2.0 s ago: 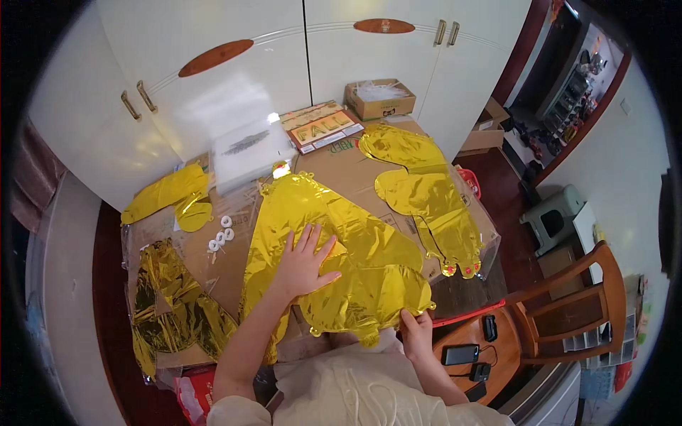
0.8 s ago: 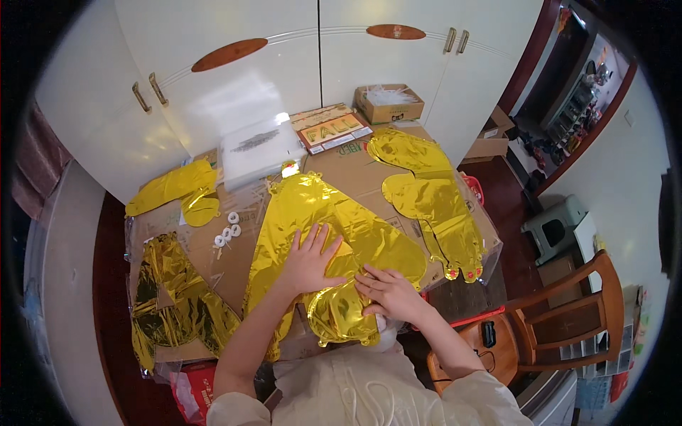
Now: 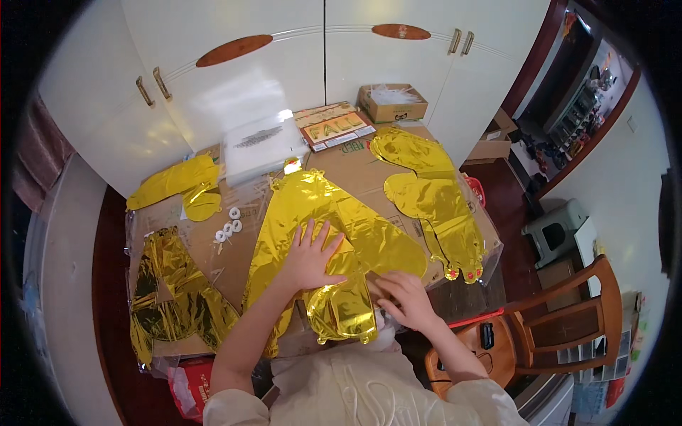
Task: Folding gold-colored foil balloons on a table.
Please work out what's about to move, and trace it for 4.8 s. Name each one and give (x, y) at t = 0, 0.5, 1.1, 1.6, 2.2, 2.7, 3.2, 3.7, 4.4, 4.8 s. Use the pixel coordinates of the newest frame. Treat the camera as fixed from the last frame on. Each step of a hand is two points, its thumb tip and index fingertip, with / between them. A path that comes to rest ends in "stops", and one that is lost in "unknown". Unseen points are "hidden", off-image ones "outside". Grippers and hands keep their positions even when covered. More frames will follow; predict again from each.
stack of gold foil letter balloons: (330, 247) (323, 244) (312, 245) (311, 244) (309, 234) (299, 217) (310, 222) (312, 222) (313, 227) (307, 224)
right hand: (377, 308)/(375, 279) (332, 205)/(332, 188) (301, 180)/(306, 174) (303, 186)/(303, 169) (299, 172)/(298, 162) (296, 160)/(296, 146) (358, 268)/(354, 256) (358, 272)/(351, 257) (367, 298)/(356, 278) (364, 214)/(364, 212)

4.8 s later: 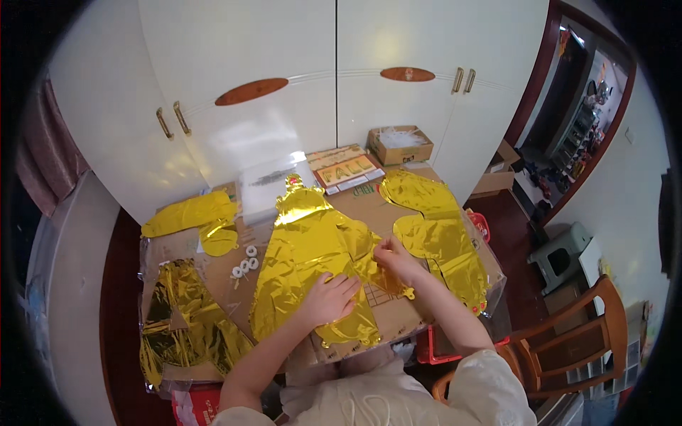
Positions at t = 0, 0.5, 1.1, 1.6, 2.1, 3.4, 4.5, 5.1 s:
left hand: (353, 302)/(359, 283) (356, 303)/(360, 284) (355, 304)/(360, 284) (355, 305)/(360, 284) (355, 293)/(358, 270) (344, 277)/(341, 252) (331, 269)/(324, 271) (331, 266)/(325, 263)
right hand: (375, 256)/(375, 254) (363, 238)/(368, 223) (344, 242)/(347, 242) (345, 256)/(337, 235) (349, 269)/(332, 231) (349, 284)/(360, 282) (355, 246)/(349, 228) (348, 247)/(339, 229)

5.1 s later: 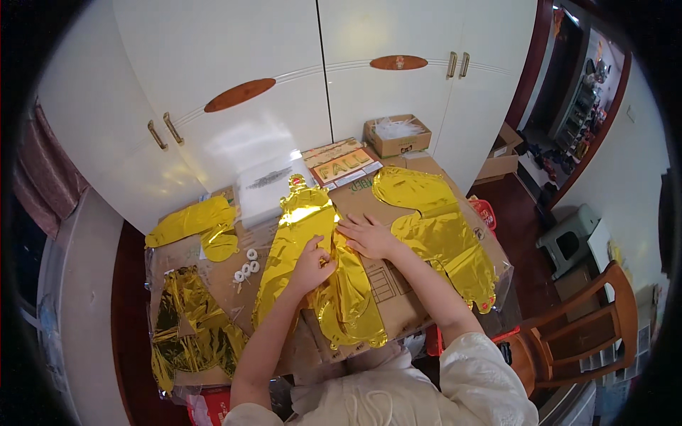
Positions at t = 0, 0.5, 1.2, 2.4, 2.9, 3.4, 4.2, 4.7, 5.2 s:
left hand: (332, 264)/(325, 262) (329, 264)/(323, 262) (326, 263)/(320, 261) (329, 263)/(322, 260) (330, 263)/(320, 261) (333, 259)/(323, 254) (345, 213)/(340, 215) (341, 214)/(335, 216) (351, 245)/(349, 239)
right hand: (348, 243)/(339, 226) (346, 251)/(342, 225) (355, 263)/(354, 240) (357, 262)/(354, 245) (360, 272)/(355, 250) (362, 281)/(357, 252) (361, 282)/(355, 256) stops

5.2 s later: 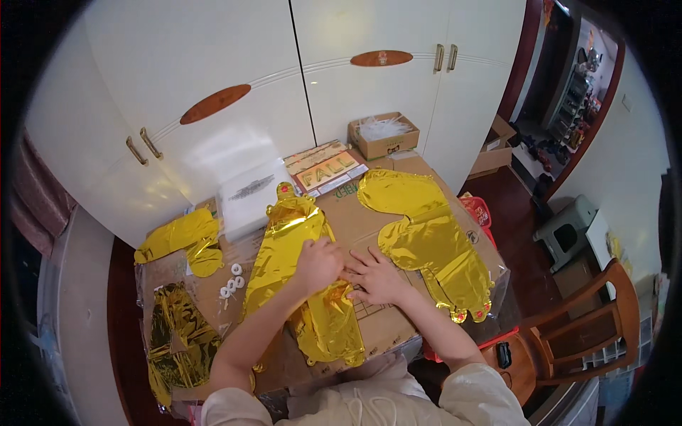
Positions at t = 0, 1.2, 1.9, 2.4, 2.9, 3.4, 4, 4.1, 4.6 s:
stack of gold foil letter balloons: (304, 276) (304, 275) (304, 275) (307, 275) (317, 278) (320, 273) (322, 284) (320, 285) (314, 292)
left hand: (337, 254)/(336, 248) (328, 233)/(325, 214) (336, 235)/(323, 210) (330, 222)/(320, 206) (310, 297)/(296, 266) (315, 285)/(303, 256) (318, 301)/(306, 274) (315, 296)/(303, 272) (279, 371)/(254, 364)
right hand: (350, 294)/(341, 271) (354, 296)/(343, 278) (361, 305)/(350, 291) (365, 303)/(358, 291) (362, 279)/(359, 256) (359, 281)/(354, 257) (366, 290)/(359, 267) (365, 291)/(358, 267) (327, 297)/(312, 279)

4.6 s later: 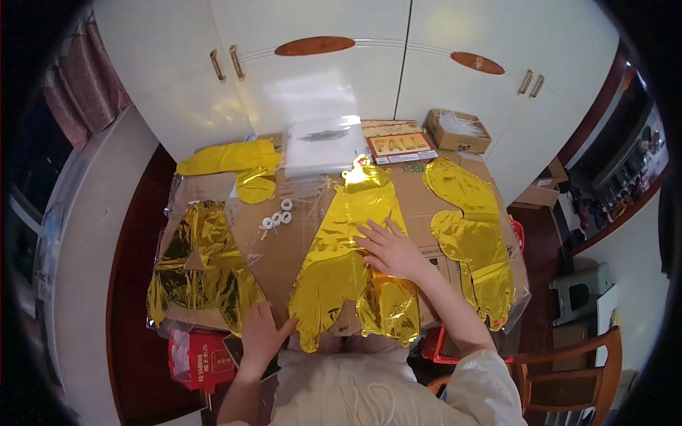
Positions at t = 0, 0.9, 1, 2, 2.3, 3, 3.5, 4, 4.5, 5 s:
stack of gold foil letter balloons: (356, 250) (368, 248) (369, 247) (374, 244) stops
left hand: (293, 317)/(271, 303) (334, 317)/(321, 313) (341, 316)/(328, 312) (345, 234)/(341, 209) (347, 228)/(341, 205) (352, 244)/(345, 209) (347, 240)/(340, 207) (344, 232)/(337, 199) (343, 243)/(337, 199) (348, 263)/(350, 218)
right hand: (367, 259)/(359, 237) (357, 259)/(351, 240) (358, 258)/(352, 240) (372, 250)/(379, 250) (373, 251)/(381, 251) stops

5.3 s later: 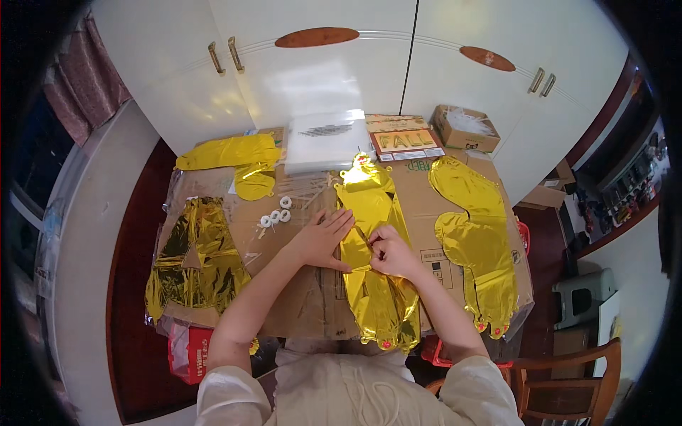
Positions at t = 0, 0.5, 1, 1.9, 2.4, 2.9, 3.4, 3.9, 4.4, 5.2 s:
left hand: (348, 269)/(351, 218) (350, 251)/(347, 213) (344, 241)/(338, 203) (347, 249)/(342, 206) (351, 249)/(343, 206) stops
right hand: (374, 258)/(381, 258) (374, 257)/(382, 257) (374, 257)/(381, 257) (373, 255)/(382, 255) (374, 254)/(383, 254) (375, 253)/(385, 253) (358, 294)/(346, 275) (361, 306)/(345, 289) (361, 310)/(345, 303) (360, 310)/(343, 301)

